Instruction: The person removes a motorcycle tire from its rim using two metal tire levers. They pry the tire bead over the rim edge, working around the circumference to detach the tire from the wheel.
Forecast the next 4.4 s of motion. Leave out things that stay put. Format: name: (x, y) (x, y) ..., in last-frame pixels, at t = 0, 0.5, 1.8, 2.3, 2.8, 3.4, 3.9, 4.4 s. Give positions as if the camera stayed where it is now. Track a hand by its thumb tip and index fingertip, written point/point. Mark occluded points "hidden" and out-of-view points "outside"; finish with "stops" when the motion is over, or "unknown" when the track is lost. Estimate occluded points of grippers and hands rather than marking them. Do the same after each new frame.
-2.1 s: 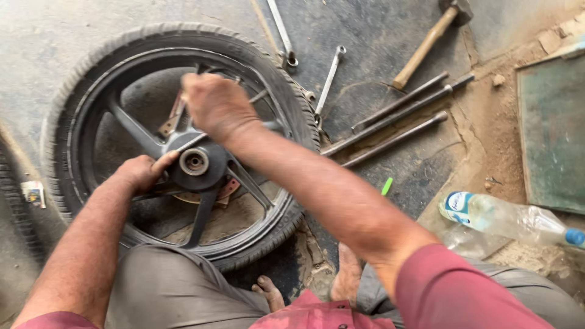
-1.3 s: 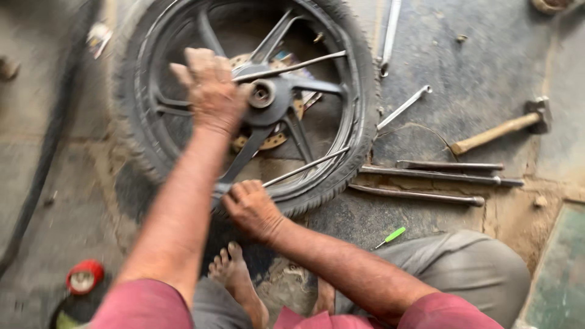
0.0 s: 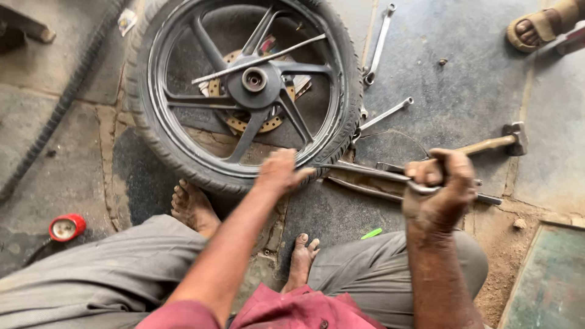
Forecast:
motorcycle wheel with black tire: (249, 82) (253, 88) (254, 85) (252, 83) (254, 81) (257, 79) (244, 80) (237, 82)
smooth steel tire lever: (379, 175) (385, 167) (374, 170) (348, 203) (362, 197) (351, 200) (343, 206) (331, 228)
left hand: (314, 170)/(292, 154) (320, 174)/(299, 164) (322, 172)/(304, 163) (324, 167)/(305, 155) (323, 167)/(304, 154) (299, 191)/(293, 155) (354, 125)/(321, 127) (339, 128)/(314, 127)
right hand: (452, 153)/(440, 159) (447, 147)/(439, 146) (413, 188)/(405, 175) (368, 242)/(364, 221) (386, 229)/(387, 221) (370, 226)/(367, 218) (367, 232)/(360, 226) (355, 255)/(352, 260)

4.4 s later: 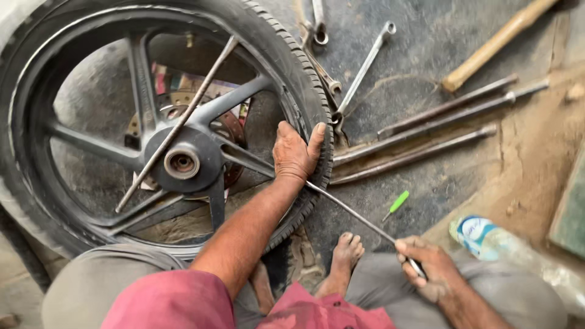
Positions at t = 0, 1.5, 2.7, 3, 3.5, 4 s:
motorcycle wheel with black tire: (174, 151) (170, 145) (168, 175) (168, 162) (151, 156) (141, 145)
smooth steel tire lever: (366, 222) (327, 220) (254, 190) (241, 152) (217, 207) (242, 197)
left hand: (324, 127)/(292, 131) (320, 120)/(289, 126) (291, 225)/(245, 201) (292, 227)/(244, 202) (289, 223)/(251, 204) (311, 278)/(298, 263)
right hand: (403, 245)/(401, 248) (312, 296)/(299, 275) (161, 192)/(179, 172) (127, 119)/(143, 100) (146, 238)/(144, 235) (215, 253)/(206, 248)

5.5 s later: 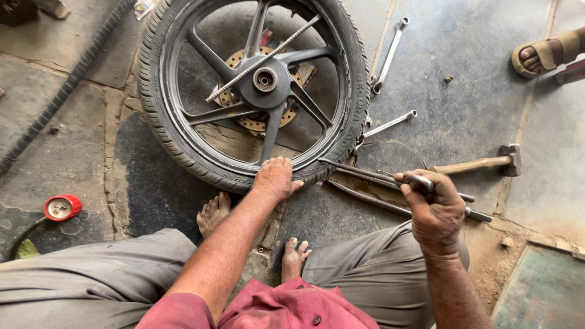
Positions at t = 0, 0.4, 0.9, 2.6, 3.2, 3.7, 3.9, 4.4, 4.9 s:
motorcycle wheel with black tire: (259, 82) (258, 86) (258, 87) (248, 79) (258, 76) (260, 79) (259, 81) (258, 79) (245, 78)
smooth steel tire lever: (373, 174) (366, 180) (355, 197) (330, 111) (357, 159) (353, 194) (351, 195) (340, 193) (301, 100)
left hand: (303, 185)/(286, 165) (314, 178)/(294, 164) (314, 178)/(298, 168) (327, 183)/(306, 145) (306, 172)/(287, 152) (309, 173)/(293, 159) (310, 174)/(294, 160) (311, 173)/(296, 158) (304, 195)/(283, 148)
right hand: (405, 187)/(413, 176) (403, 197)/(401, 187) (391, 228)/(381, 214) (292, 79)/(284, 55) (409, 138)/(396, 131) (380, 229)/(380, 208) (377, 223)/(376, 210) (356, 223)/(358, 211) (272, 20)/(278, 21)

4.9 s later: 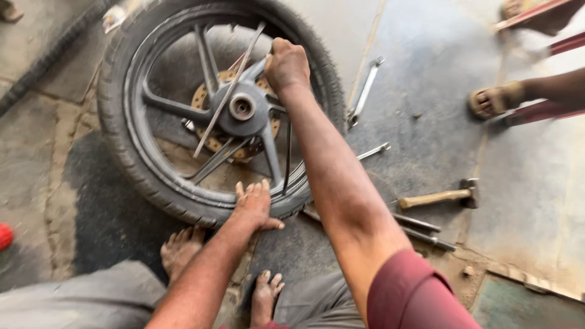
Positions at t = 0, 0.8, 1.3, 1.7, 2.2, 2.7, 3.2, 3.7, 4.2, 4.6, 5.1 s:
motorcycle wheel with black tire: (232, 109) (243, 117) (242, 115) (241, 111) (232, 135) (231, 120) (224, 115) (233, 113) (225, 113) (223, 109) (228, 108)
smooth steel tire lever: (289, 137) (329, 214) (323, 254) (308, 252) (290, 199) (282, 152) (208, 182) (312, 217) (292, 234) (283, 264) (258, 219)
left hand: (284, 230)/(264, 180) (280, 233)/(264, 191) (286, 232)/(267, 190) (288, 233)/(271, 188) (275, 243)/(262, 193) (273, 244)/(259, 191) (294, 222)/(276, 182) (252, 246)/(245, 189) (255, 240)/(244, 188) (255, 237)/(242, 198) (258, 237)/(246, 187)
right hand: (266, 57)/(272, 59) (381, 178)/(369, 173) (349, 288)/(350, 275) (317, 295)/(321, 279) (278, 128)/(284, 135) (279, 77)/(287, 78) (156, 171)/(160, 164) (390, 184)/(351, 184) (348, 223)/(324, 218) (301, 313)/(304, 295) (275, 192)/(279, 189)

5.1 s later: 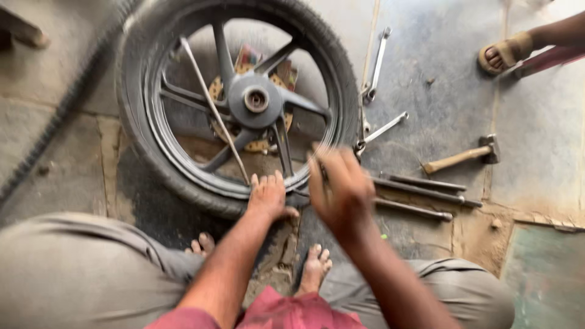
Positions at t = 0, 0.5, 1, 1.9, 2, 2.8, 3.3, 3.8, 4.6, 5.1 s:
motorcycle wheel with black tire: (247, 101) (214, 101) (258, 90) (243, 97) (245, 102) (241, 98) (242, 102) (252, 103) (252, 109) (247, 99)
smooth steel tire lever: (306, 190) (266, 132) (244, 160) (287, 201) (294, 204) (361, 190) (355, 211) (320, 161) (317, 177) (338, 200)
left hand: (297, 217)/(275, 173) (266, 224)/(254, 176) (176, 143)/(158, 158) (218, 185)/(187, 197) (233, 188)/(195, 193) (299, 199)/(281, 176) (303, 198)/(288, 177) (310, 214)/(293, 175) (303, 195)/(284, 170) (281, 204)/(264, 188)
right hand: (318, 163)/(320, 160) (258, 33)/(261, 41) (169, 142)/(167, 129) (244, 249)/(219, 241) (270, 258)/(259, 260) (402, 203)/(390, 193) (380, 235)/(379, 225) (294, 108)/(300, 105) (289, 140)/(286, 126) (395, 167)/(388, 164)

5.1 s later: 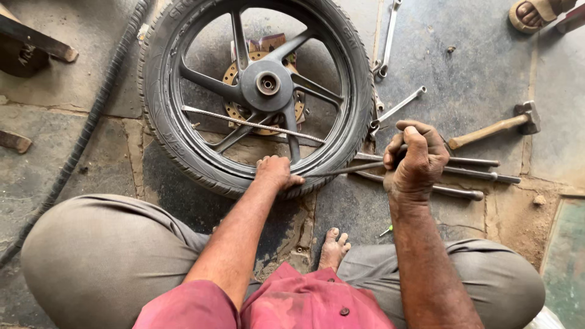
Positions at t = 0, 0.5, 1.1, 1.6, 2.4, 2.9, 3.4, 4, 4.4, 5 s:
motorcycle wheel with black tire: (261, 86) (262, 89) (262, 92) (261, 93) (255, 84) (267, 81) (266, 83) (280, 94) (282, 97) (275, 97)
smooth steel tire lever: (355, 169) (369, 182) (361, 214) (339, 225) (321, 112) (292, 106) (278, 113) hidden hidden hidden
left hand: (304, 185)/(287, 172) (308, 188)/(287, 173) (312, 188)/(291, 174) (313, 188)/(294, 174) (308, 188)/(280, 158) (299, 201)/(279, 158) (300, 201)/(281, 159) (281, 193)/(281, 168) stops
right hand: (412, 128)/(403, 127) (425, 165)/(411, 162) (391, 235)/(388, 234) (357, 257)/(359, 244) (319, 29)/(323, 42) (267, 40)/(272, 47) (229, 61)/(237, 76) (421, 116)/(426, 116) (467, 108)/(487, 93) (314, 207)/(293, 162)

